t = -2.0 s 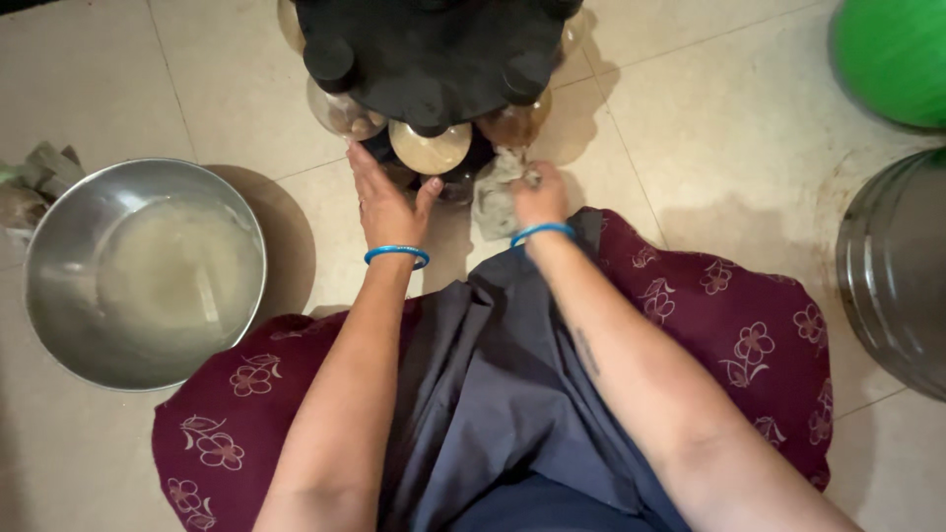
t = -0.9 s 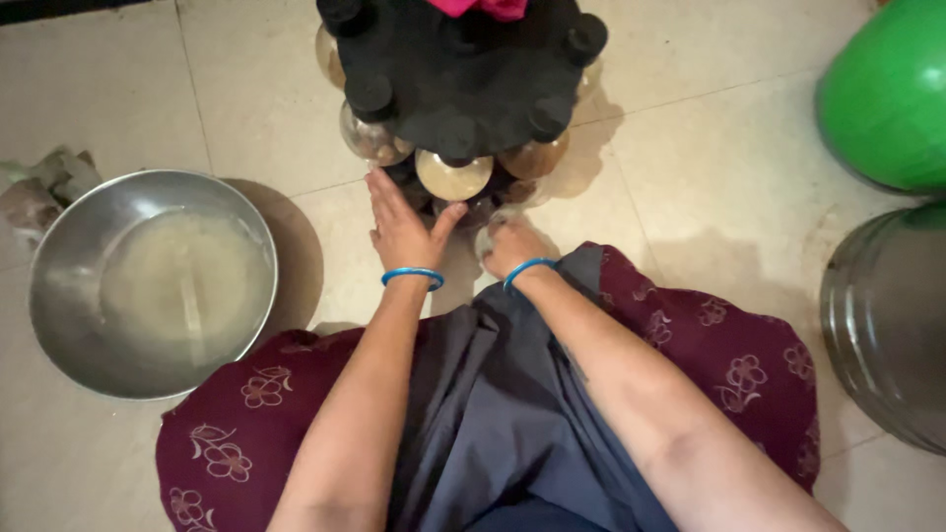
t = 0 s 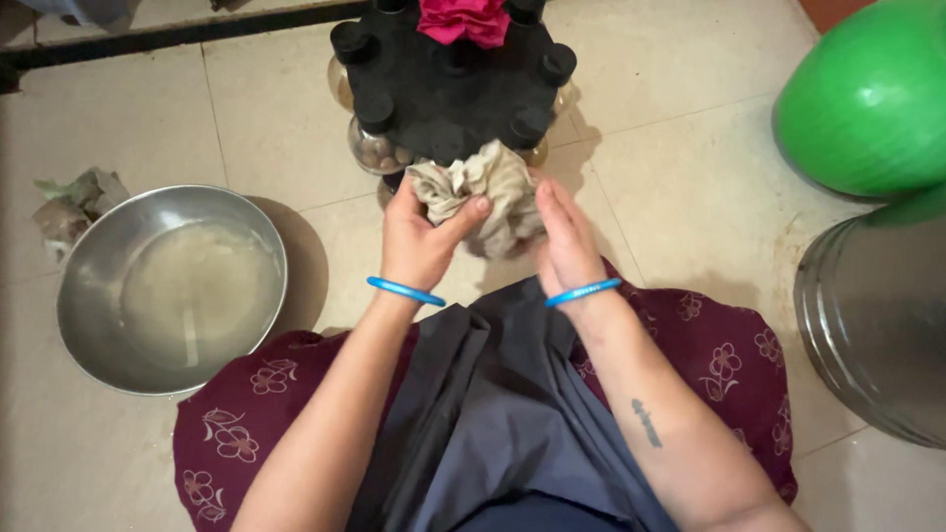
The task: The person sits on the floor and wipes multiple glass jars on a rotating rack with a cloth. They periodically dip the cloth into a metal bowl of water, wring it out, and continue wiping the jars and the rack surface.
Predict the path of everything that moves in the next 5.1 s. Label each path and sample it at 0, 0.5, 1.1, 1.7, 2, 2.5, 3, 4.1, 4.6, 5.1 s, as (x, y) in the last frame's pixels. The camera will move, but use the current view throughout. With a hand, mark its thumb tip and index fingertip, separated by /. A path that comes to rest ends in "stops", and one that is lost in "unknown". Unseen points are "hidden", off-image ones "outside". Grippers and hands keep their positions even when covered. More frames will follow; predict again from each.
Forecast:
black rotating spice rack with glass jars and pink flower: (451, 103) (440, 104) (462, 98) (482, 105) (459, 111) (477, 114) (473, 114) (479, 101) (458, 91) (456, 94)
off-white wiping cloth: (485, 197) (531, 182) (434, 108) (378, 86) (452, 124) (411, 51) (402, 99) (453, 187) (496, 114) (587, 242)
left hand: (486, 200)/(463, 171) (385, 122)/(362, 76) (414, 159)/(374, 113) (440, 178)/(343, 115) (455, 186)/(349, 115) (467, 190)/(352, 114) (468, 184)/(349, 106) (444, 183)/(342, 92) (507, 170)/(408, 82) (488, 171)/(427, 82)
right hand: (541, 192)/(521, 172) (536, 156)/(558, 125) (457, 136)/(444, 122) (400, 92)/(366, 71) (460, 99)/(433, 87) (423, 94)/(430, 87) (414, 122)/(413, 109) (496, 244)/(491, 238) (528, 149)/(508, 111) (611, 199)/(597, 189)

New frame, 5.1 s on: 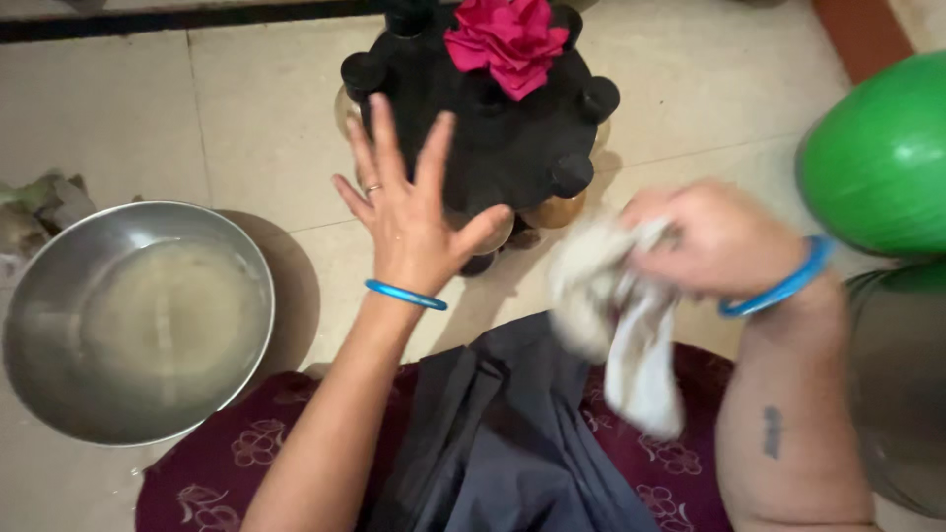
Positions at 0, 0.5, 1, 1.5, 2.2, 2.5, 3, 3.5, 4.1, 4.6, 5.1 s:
black rotating spice rack with glass jars and pink flower: (476, 126) (466, 129) (454, 133) (456, 136) (459, 142) (459, 139) (460, 139) (455, 138) (451, 138) (456, 140) (446, 137)
off-white wiping cloth: (613, 303) (577, 197) (584, 140) (641, 142) (654, 197) (596, 129) (660, 236) (595, 160) (557, 148) (590, 181) (580, 135)
left hand: (511, 220)/(452, 122) (489, 220)/(497, 183) (533, 237)/(537, 190) (539, 239)/(528, 188) (510, 228)/(470, 138) (541, 248)/(514, 166) (471, 196)/(470, 165) (501, 226)/(503, 182) (503, 230)/(511, 194) (517, 237)/(504, 186) (528, 246)/(529, 191)
right hand: (644, 261)/(627, 245) (638, 219)/(615, 198) (580, 207)/(559, 165) (653, 166)/(663, 117) (695, 188)/(693, 156) (612, 185)/(585, 129) (683, 195)/(668, 173) (610, 196)/(588, 172) (582, 175)/(558, 160) (618, 220)/(578, 208) (635, 179)/(593, 144)

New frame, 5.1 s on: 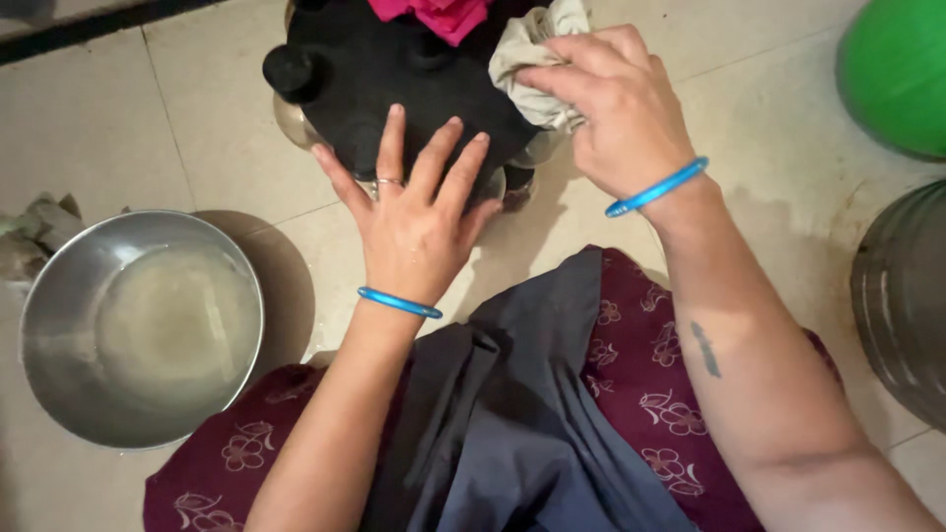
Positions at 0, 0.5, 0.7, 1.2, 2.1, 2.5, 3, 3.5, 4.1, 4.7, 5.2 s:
black rotating spice rack with glass jars and pink flower: (421, 86) (433, 89) (430, 87) (443, 86) stops
off-white wiping cloth: (538, 62) (584, 186) (569, 199) (288, 227) (155, 306) (195, 308) (225, 325) (148, 347) (231, 314) (167, 294) (153, 299)
left hand: (496, 206)/(483, 143) (463, 189)/(452, 141) (463, 187)/(453, 136) (253, 323)/(167, 242) (218, 350)/(163, 308) (238, 338)/(179, 294) (233, 344)/(213, 317) (42, 336)/(47, 338) (214, 346)/(224, 343) (142, 324)/(42, 291) (134, 320)/(77, 297)
right hand: (614, 107)/(555, 72) (612, 172)/(591, 156) (581, 202)/(546, 188) (308, 215)/(274, 178) (216, 337)/(183, 298) (230, 333)/(199, 289) (267, 334)/(224, 305) (139, 284)/(154, 273) (273, 335)/(280, 335) (98, 226)/(95, 227) (134, 209)/(134, 236)

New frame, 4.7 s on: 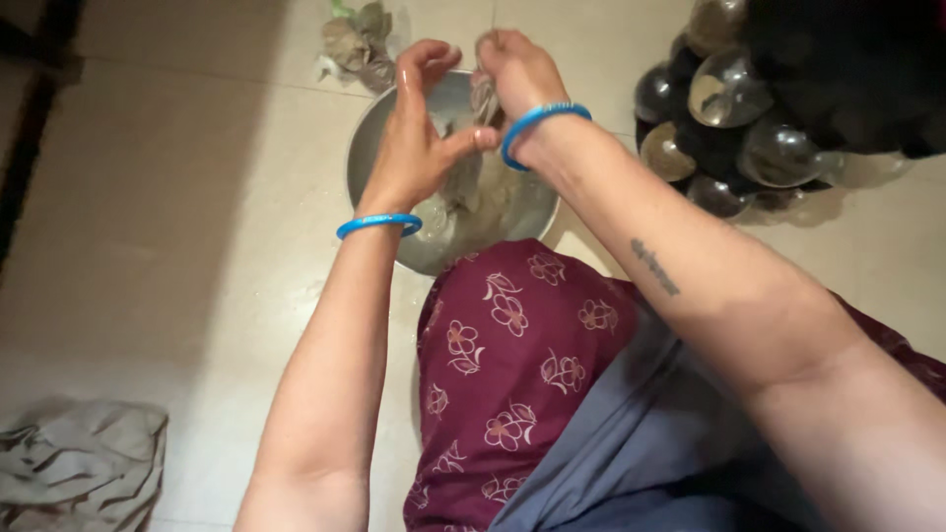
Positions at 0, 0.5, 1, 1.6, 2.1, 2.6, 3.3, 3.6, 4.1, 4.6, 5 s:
off-white wiping cloth: (476, 130) (448, 127) (469, 115) (440, 139) (446, 110) (428, 98) (437, 147) hidden hidden hidden hidden
left hand: (490, 140)/(444, 64) (420, 135)/(392, 87) (496, 121)/(474, 80) (441, 110)/(428, 82) (423, 85)/(415, 47) (415, 62)/(424, 16) (489, 113)/(522, 109) (490, 110)/(520, 89) (528, 119)/(528, 116) (532, 126)/(537, 125) (534, 130)/(540, 125)
right hand: (487, 41)/(476, 40) (511, 45)/(473, 67) (479, 77)/(450, 86) (440, 98)/(430, 68) (460, 79)/(466, 49) (372, 144)/(375, 125) (421, 212)/(423, 205) (411, 192)/(403, 181) (444, 198)/(442, 189) (446, 206)/(446, 200) (446, 209)/(448, 204)

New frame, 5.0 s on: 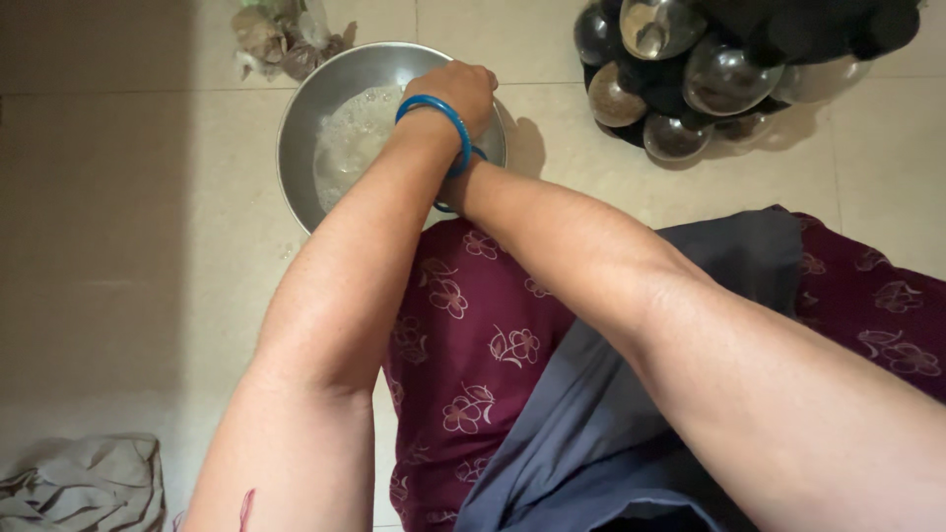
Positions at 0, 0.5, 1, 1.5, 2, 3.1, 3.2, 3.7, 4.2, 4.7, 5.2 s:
black rotating spice rack with glass jars and pink flower: (739, 50) (739, 50) (739, 50) (739, 50) (739, 50) outside outside outside outside outside outside
off-white wiping cloth: hidden hidden (481, 83) (686, 76) (847, 39) (899, 100) (870, 102) (880, 91) outside (927, 80) (817, 138)
left hand: (476, 94)/(486, 88) (476, 66)/(478, 60) (480, 3)/outside (649, 132)/(631, 35) (789, 32)/(759, 27) (928, 83)/(942, 33) (907, 110)/(938, 35) (893, 95)/outside outside outside (918, 78)/outside
right hand: (414, 193)/(416, 188) (442, 185)/(446, 180) (506, 138)/(526, 112) (726, 96)/(765, 49) (861, 77)/(913, 57) (828, 135)/(872, 129) (843, 125)/(868, 119) (831, 125)/(866, 113) (918, 101)/outside (892, 110)/outside (850, 131)/(867, 101)

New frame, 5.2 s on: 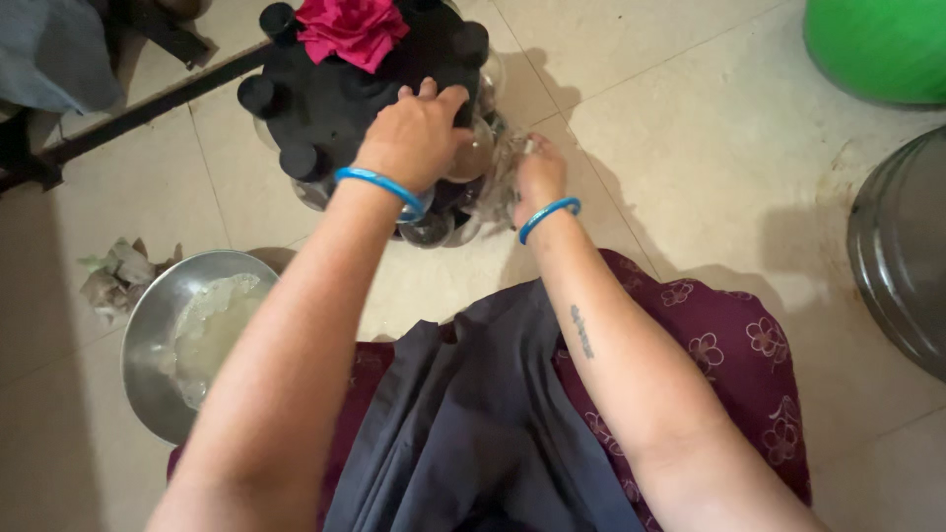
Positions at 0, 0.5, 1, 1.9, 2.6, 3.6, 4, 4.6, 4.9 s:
black rotating spice rack with glass jars and pink flower: (372, 106) (379, 106) (364, 113) (389, 111) (380, 115) (381, 108) (377, 111) (388, 109) (400, 108)
off-white wiping cloth: (506, 174) (517, 104) (506, 124) (511, 128) (509, 105) (538, 90) (513, 103) (520, 142) (577, 123)
left hand: (470, 137)/(457, 95) (497, 69)/(453, 15) (489, 90)/(455, 77) (483, 140)/(471, 103) (489, 137)/(462, 99) (479, 92)/(445, 54) (484, 135)/(459, 86) (490, 137)/(477, 97) (473, 144)/(453, 73)
right hand: (518, 160)/(523, 128) (505, 142)/(551, 88) (500, 146)/(524, 116) (517, 133)/(523, 102) (514, 126)/(535, 93) (532, 126)/(555, 101) (511, 124)/(520, 97) (515, 153)/(517, 134) (574, 121)/(601, 98)

